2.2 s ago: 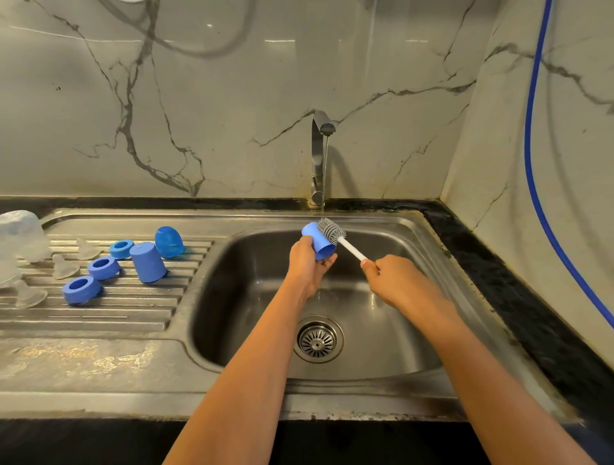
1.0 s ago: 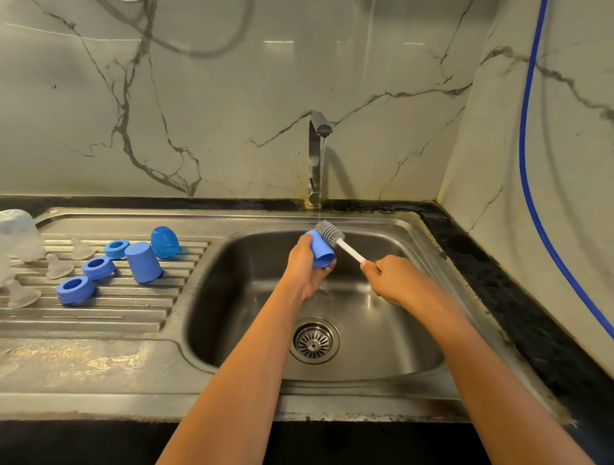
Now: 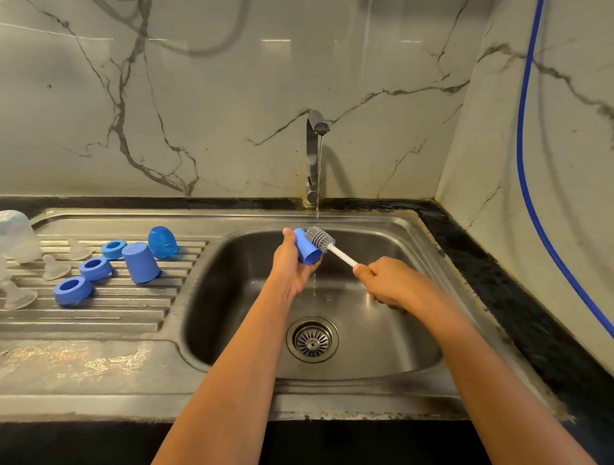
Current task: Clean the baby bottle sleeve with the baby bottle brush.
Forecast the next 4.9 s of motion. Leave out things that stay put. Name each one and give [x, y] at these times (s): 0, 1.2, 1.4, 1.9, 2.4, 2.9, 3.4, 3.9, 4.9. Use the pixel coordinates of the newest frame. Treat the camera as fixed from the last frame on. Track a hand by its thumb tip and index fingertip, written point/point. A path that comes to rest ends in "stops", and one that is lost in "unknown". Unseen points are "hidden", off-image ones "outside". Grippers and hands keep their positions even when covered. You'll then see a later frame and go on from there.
blue bottle sleeve: [306, 246] [316, 247] [304, 247] [306, 246] [323, 240] [313, 223] [318, 232] [325, 241] [314, 258]
white and gray bottle brush: [349, 261] [351, 256] [351, 262] [353, 265] [376, 253] [377, 253] [377, 253] [364, 259] [363, 273]
left hand: [292, 229]/[308, 235] [313, 228]/[311, 242] [299, 228]/[300, 239] [295, 233]/[306, 238] [329, 230]/[316, 231] [306, 219]/[314, 230] [311, 229]/[323, 240] [326, 234]/[326, 240] [313, 255]/[315, 252]
right hand: [358, 262]/[372, 291] [356, 258]/[368, 287] [359, 263]/[373, 293] [362, 266]/[375, 293] [383, 255]/[391, 274] [384, 255]/[390, 274] [383, 254]/[393, 274] [370, 256]/[380, 272] [371, 271]/[387, 299]

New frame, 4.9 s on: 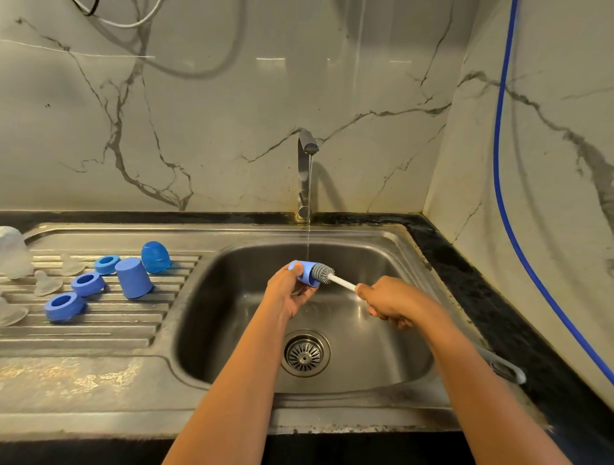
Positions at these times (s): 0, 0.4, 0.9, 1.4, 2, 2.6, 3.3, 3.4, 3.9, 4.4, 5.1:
blue bottle sleeve: [305, 272] [309, 273] [310, 271] [306, 271] [318, 266] [316, 276] [309, 273] [305, 269] [308, 244] [303, 238] [310, 259]
white and gray bottle brush: [352, 287] [350, 292] [345, 291] [345, 292] [348, 284] [343, 296] [343, 300] [346, 295] [380, 282] [374, 281] [374, 286]
left hand: [304, 269]/[307, 266] [307, 270]/[308, 266] [305, 266]/[306, 263] [302, 268]/[304, 263] [312, 265]/[315, 258] [311, 272]/[314, 266] [305, 269]/[308, 263] [301, 266]/[303, 261] [312, 247]/[311, 227] [297, 234]/[303, 241] [305, 252]/[313, 257]
right hand: [359, 285]/[374, 312] [358, 289]/[372, 315] [352, 289]/[365, 314] [351, 290]/[364, 315] [354, 283]/[364, 310] [350, 294]/[362, 320] [348, 298]/[364, 320] [350, 295]/[367, 314] [386, 282]/[393, 309] [382, 283]/[394, 304] [381, 286]/[392, 308]

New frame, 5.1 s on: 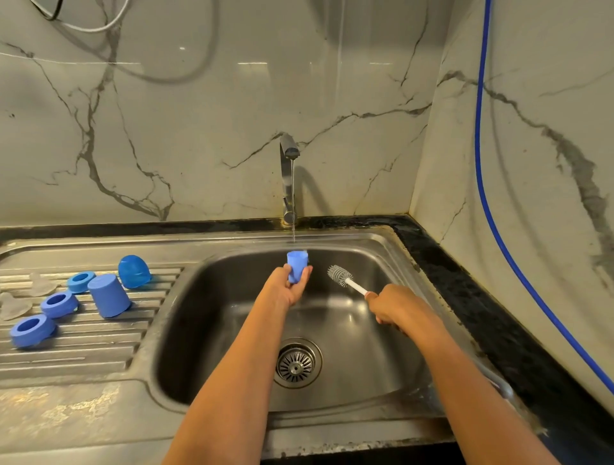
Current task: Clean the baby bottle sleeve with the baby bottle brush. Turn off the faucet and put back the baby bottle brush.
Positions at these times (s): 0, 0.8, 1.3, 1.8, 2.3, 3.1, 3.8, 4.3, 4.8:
blue bottle sleeve: [297, 266] [295, 238] [297, 241] [291, 259] [291, 245] [255, 276] [89, 322] stops
white and gray bottle brush: [363, 291] [364, 291] [364, 291] [364, 292] [364, 292] [337, 294] [230, 315] [266, 305] [320, 276]
left hand: [292, 259]/[300, 263] [297, 248]/[294, 226] [292, 243]/[305, 246] [287, 255]/[299, 259] [293, 247]/[280, 235] [264, 277]/[243, 262] [101, 323]/[79, 312] [118, 292]/[69, 274] [265, 286]/[251, 269]
right hand: [370, 290]/[382, 313] [371, 291]/[385, 314] [371, 291]/[385, 315] [371, 293]/[384, 314] [371, 292]/[385, 314] [348, 294]/[362, 321] [245, 313]/[260, 343] [280, 304]/[291, 334] [328, 278]/[341, 299]

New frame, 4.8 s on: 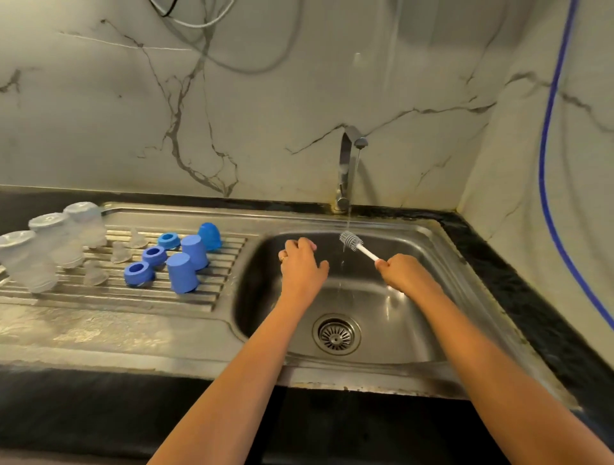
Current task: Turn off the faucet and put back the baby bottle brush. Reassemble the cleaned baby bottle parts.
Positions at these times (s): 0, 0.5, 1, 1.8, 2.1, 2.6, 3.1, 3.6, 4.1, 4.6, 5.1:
white and gray bottle brush: [373, 257] [377, 231] [441, 250] [512, 263] [504, 260] [505, 277] stops
left hand: [323, 259]/[311, 244] [330, 263]/[317, 249] [347, 257]/[332, 240] [355, 261]/[340, 245] [346, 260]/[332, 245] [325, 249]/[313, 233] [326, 248]/[314, 233] [318, 240]/[307, 226] [307, 237]/[296, 223] [244, 218]/[232, 201] [115, 257]/[76, 243]
right hand: [379, 260]/[389, 280] [382, 235]/[386, 251] [445, 259]/[446, 261] [513, 277]/[518, 268] [507, 268]/[516, 260] [450, 248]/[451, 239] [420, 241]/[415, 224] [365, 203]/[336, 183] [357, 206]/[340, 185] [285, 223]/[279, 221] [149, 249]/[144, 236]

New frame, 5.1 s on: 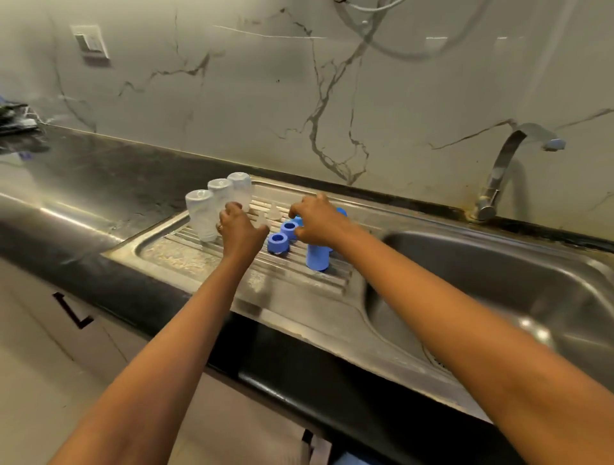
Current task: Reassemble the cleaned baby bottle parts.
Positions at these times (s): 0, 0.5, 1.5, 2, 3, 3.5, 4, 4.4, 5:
periwinkle blue collar ring: [278, 244] [272, 245] [476, 333] [438, 264] [404, 219] [315, 197] [282, 248] stops
periwinkle blue collar ring: [290, 230] [290, 230] [290, 230] [290, 230] [290, 230] [290, 230] [289, 229] [289, 229] [338, 178]
clear bottle nipple: [245, 236] [245, 234] [416, 277] [425, 260] [413, 213] [320, 190] [282, 239] stops
clear bottle nipple: [261, 220] [261, 220] [261, 220] [261, 220] [261, 220] [260, 219] [260, 219] [259, 219] [306, 181]
left hand: [266, 225]/[240, 207] [248, 237]/[242, 237] [414, 281]/[410, 275] [450, 274]/[427, 249] [415, 231]/[402, 217] [300, 185]/[297, 185] [265, 218]/[252, 210] [263, 218]/[257, 217] [310, 186]/[305, 182]
right hand: [297, 224]/[292, 211] [281, 236]/[272, 227] [471, 332]/[481, 337] [443, 273]/[441, 255] [424, 206]/[420, 207] [324, 186]/[319, 182] [284, 239]/[278, 232] [294, 231]/[278, 218] [331, 176]/[337, 173]

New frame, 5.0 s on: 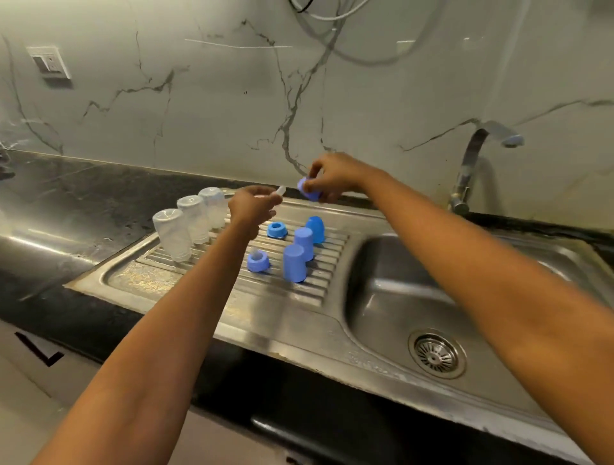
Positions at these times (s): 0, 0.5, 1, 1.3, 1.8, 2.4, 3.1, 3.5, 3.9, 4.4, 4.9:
periwinkle blue collar ring: [309, 188] [492, 342] [430, 264] [420, 259] [397, 248] [353, 213] [272, 241] stops
bright blue collar ring: [277, 230] [277, 230] [277, 230] [277, 230] [277, 230] [277, 230] [277, 230] [277, 230] [275, 221] [338, 174] [465, 324]
clear bottle nipple: [278, 193] [405, 290] [417, 268] [409, 259] [406, 243] [358, 205] [272, 231] stops
clear bottle nipple: [250, 224] [250, 224] [250, 224] [250, 224] [250, 224] [250, 224] [250, 224] [250, 224] [254, 219] [320, 175] [411, 287]
left hand: [282, 197]/[276, 194] [405, 281]/[408, 284] [423, 270]/[415, 267] [426, 269]/[416, 261] [411, 258]/[398, 239] [362, 221]/[346, 212] [245, 225]/[235, 220] [255, 226]/[238, 218] [256, 215]/[248, 217] [312, 178]/[311, 174] [410, 285]/[402, 280]
right hand: [301, 186]/[308, 182] [462, 337]/[471, 338] [437, 276]/[432, 251] [429, 270]/[427, 246] [411, 245]/[407, 238] [366, 196]/[362, 196] [274, 226]/[269, 224] [282, 219]/[265, 210] [280, 225]/[270, 213] [333, 171]/[336, 173] [470, 334]/[471, 330]

